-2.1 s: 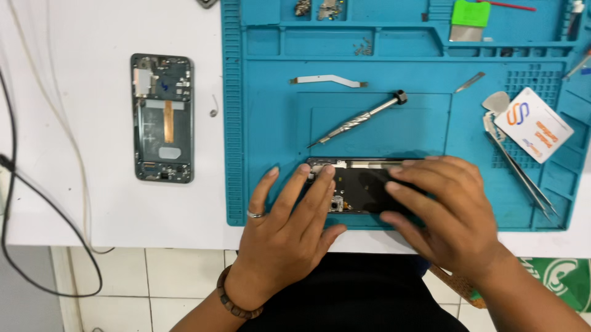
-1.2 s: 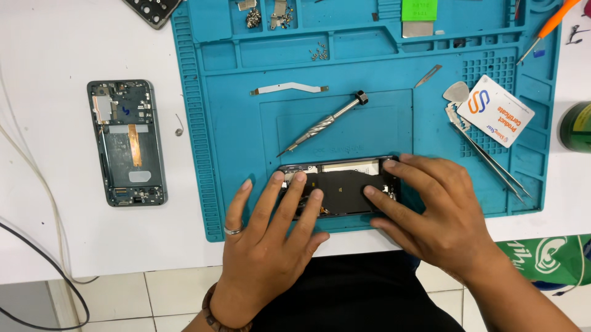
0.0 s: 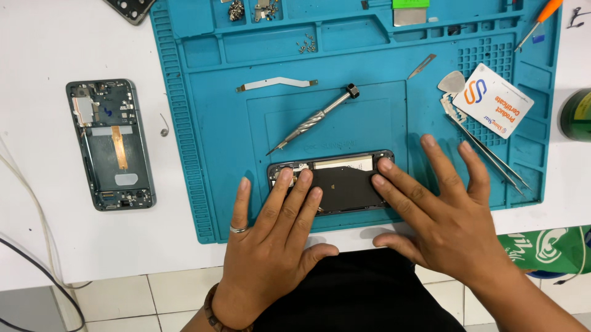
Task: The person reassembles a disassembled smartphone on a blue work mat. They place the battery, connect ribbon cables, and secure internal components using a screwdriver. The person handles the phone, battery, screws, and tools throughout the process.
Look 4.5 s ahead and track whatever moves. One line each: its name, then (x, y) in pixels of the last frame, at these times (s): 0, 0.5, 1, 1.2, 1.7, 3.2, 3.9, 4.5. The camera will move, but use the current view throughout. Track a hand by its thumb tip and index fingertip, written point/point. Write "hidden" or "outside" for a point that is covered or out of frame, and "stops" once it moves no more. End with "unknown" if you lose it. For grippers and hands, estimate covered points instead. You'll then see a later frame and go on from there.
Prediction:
opened smartphone with battery and cameras: (331, 184) (332, 184) (335, 185) (331, 186) (319, 188) (332, 185) stops
silver precision screwdriver: (316, 118) (316, 118) (316, 118) (316, 118) (316, 118) (335, 107) (380, 57) (382, 63)
black wireless charging coil cover: (332, 187) (333, 186) (336, 188) (333, 187) (317, 190) (332, 187) stops
left hand: (342, 251)/(321, 188) (344, 251)/(321, 188) (341, 255)/(322, 192) (326, 255)/(306, 197) (306, 247)/(280, 191) (250, 108)/(240, 85) (302, 192)/(284, 154) (298, 196)/(280, 167)
right hand: (371, 244)/(373, 177) (375, 247)/(371, 193) (388, 246)/(386, 191) (368, 235)/(369, 192) (307, 228)/(292, 181) (369, 97)/(369, 94) (415, 65)/(422, 58) (382, 166)/(380, 136)

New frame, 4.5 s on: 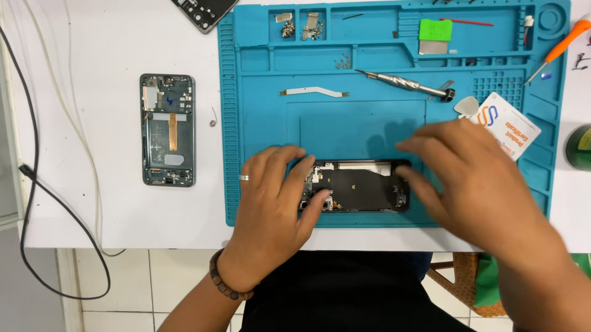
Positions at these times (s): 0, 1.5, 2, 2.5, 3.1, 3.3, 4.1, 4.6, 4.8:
black wireless charging coil cover: (355, 187) (416, 199) (449, 193) (448, 192) (480, 149) (448, 146) (427, 192) stops
small black and silver speaker module: hidden hidden hidden (405, 183) (405, 183) (405, 183) (396, 191) stops
left hand: (326, 188)/(313, 162) (326, 194)/(333, 160) (314, 161)/(309, 141) (369, 213)/(366, 175) (375, 210)/(378, 179) (370, 212)/(377, 179) (364, 213)/(362, 184) stops
right hand: (402, 170)/(403, 144) (391, 224)/(403, 171) (441, 214)/(454, 171) (447, 198)/(464, 164) (501, 168)/(501, 165) (462, 179)/(446, 158) (408, 177)/(392, 173) (416, 163)/(385, 176) (417, 166)/(379, 176)

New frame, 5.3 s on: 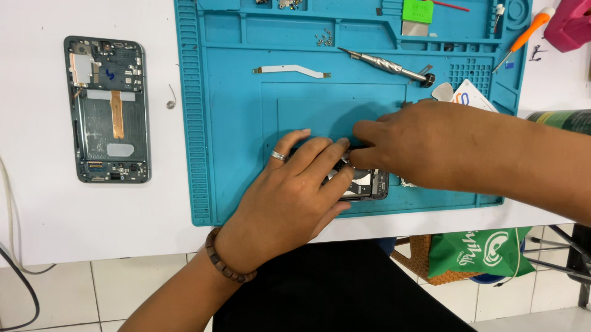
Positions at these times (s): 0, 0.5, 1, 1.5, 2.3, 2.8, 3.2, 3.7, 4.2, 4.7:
small black and silver speaker module: (380, 180) (379, 179) (379, 177) (379, 182) (419, 85) (382, 81) (386, 81) (391, 81) stops
white ribbon cable: (292, 68) (292, 68) (292, 68) (292, 68) (292, 68) (292, 68) (296, 64) (298, 69) (340, 154) (340, 154)
left hand: (348, 204)/(347, 171) (346, 203)/(347, 172) (347, 202)/(345, 171) (345, 202)/(346, 172) (352, 210)/(352, 170) (239, 121)/(238, 105) (221, 117)/(220, 107) (233, 119)/(232, 109) (313, 157)/(310, 162) (293, 169)/(302, 161)
right hand: (395, 155)/(364, 164) (391, 166)/(376, 163) (404, 159)/(380, 164) (391, 161)/(384, 170) (443, 91)/(450, 81) (399, 78)/(409, 71) (322, 80)/(323, 68) (326, 71)/(336, 74) (372, 177)/(379, 167) (378, 174)/(379, 166)

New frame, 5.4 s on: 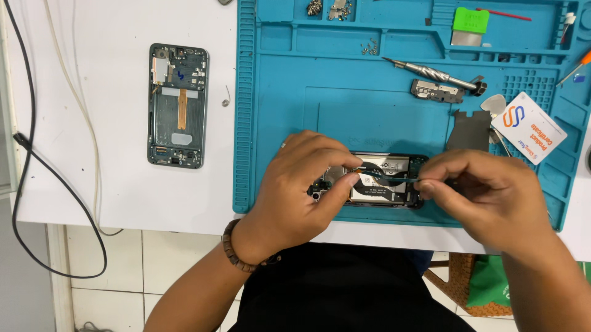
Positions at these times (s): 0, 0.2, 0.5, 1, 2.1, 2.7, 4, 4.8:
white ribbon cable: (385, 176) (391, 180) (396, 177) (397, 161) (414, 189) (387, 179) (383, 171) (405, 166)
left hand: (354, 174)/(358, 168) (361, 175)/(361, 179) (354, 167)/(355, 174) (363, 166)/(369, 166) (400, 236)/(399, 206) (389, 193)/(383, 182) (347, 174)/(354, 156) (382, 189)/(380, 193)
right hand: (424, 186)/(425, 184) (428, 189)/(429, 185) (462, 169)/(426, 169) (428, 170)/(425, 163) (418, 192)/(409, 159) (400, 205)/(407, 196) (415, 171)/(402, 173) (417, 196)/(436, 181)

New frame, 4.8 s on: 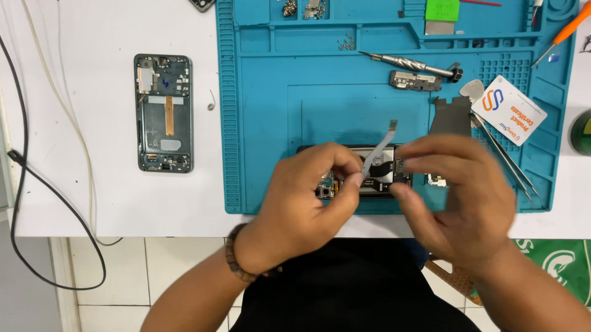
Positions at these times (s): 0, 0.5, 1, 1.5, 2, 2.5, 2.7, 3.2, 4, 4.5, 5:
opened smartphone with battery and cameras: (355, 172) (355, 172) (355, 172) (355, 172) (355, 172) (355, 172) (355, 172) (355, 172) (366, 167) (367, 175) (352, 177)
white ribbon cable: (377, 151) (355, 151) (343, 150) (343, 149) (342, 149) (342, 148) (342, 149) (343, 149) (386, 135) (392, 130) (365, 147)
left hand: (358, 177)/(356, 181) (342, 155)/(343, 155) (304, 158)/(316, 155) (308, 160)/(319, 153) (313, 154)/(325, 153) (317, 152)/(325, 150) (321, 155)/(325, 152) (321, 207)/(324, 143) (370, 220)/(336, 112) (374, 220)/(334, 110) (344, 224)/(329, 111)
right hand: (395, 181)/(411, 166) (366, 166)/(366, 157) (357, 154)/(352, 147) (357, 153)/(350, 148) (359, 152)/(349, 148) (359, 151)/(349, 149) (358, 154)/(348, 150) (353, 152)/(350, 147) (393, 137)/(394, 132) (396, 137)/(399, 123) (371, 143)/(376, 142)

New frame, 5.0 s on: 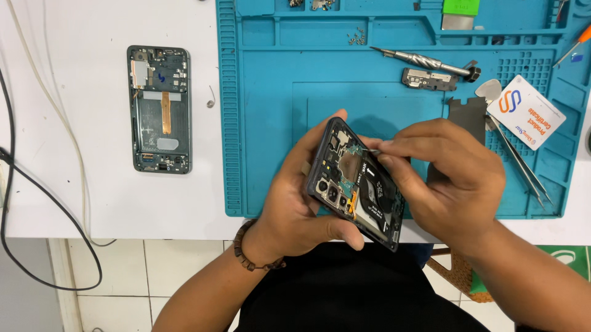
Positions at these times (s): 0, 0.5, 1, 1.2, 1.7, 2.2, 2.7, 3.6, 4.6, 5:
opened smartphone with battery and cameras: (361, 183) (353, 179) (353, 176) (354, 178) (351, 177) (351, 177) (348, 175) (323, 152) (317, 143) (319, 145)
white ribbon cable: (377, 153) (372, 153) (369, 157) (371, 158) (369, 158) (368, 159) (366, 157) (363, 154) (357, 146) (359, 146)
left hand: (357, 241)/(340, 114) (355, 237)/(335, 114) (356, 231)/(335, 113) (355, 230)/(336, 114) (353, 230)/(334, 113) (353, 231)/(335, 115) (360, 232)/(330, 113) (290, 179)/(315, 95) (359, 174)/(298, 122) (344, 182)/(301, 125)
right hand: (384, 149)/(389, 148) (380, 149)/(374, 141) (377, 151)/(368, 145) (380, 152)/(371, 144) (379, 151)/(369, 147) (382, 150)/(368, 147) (375, 157)/(362, 148) (392, 185)/(372, 144) (374, 182)/(374, 153) (376, 182)/(374, 150)

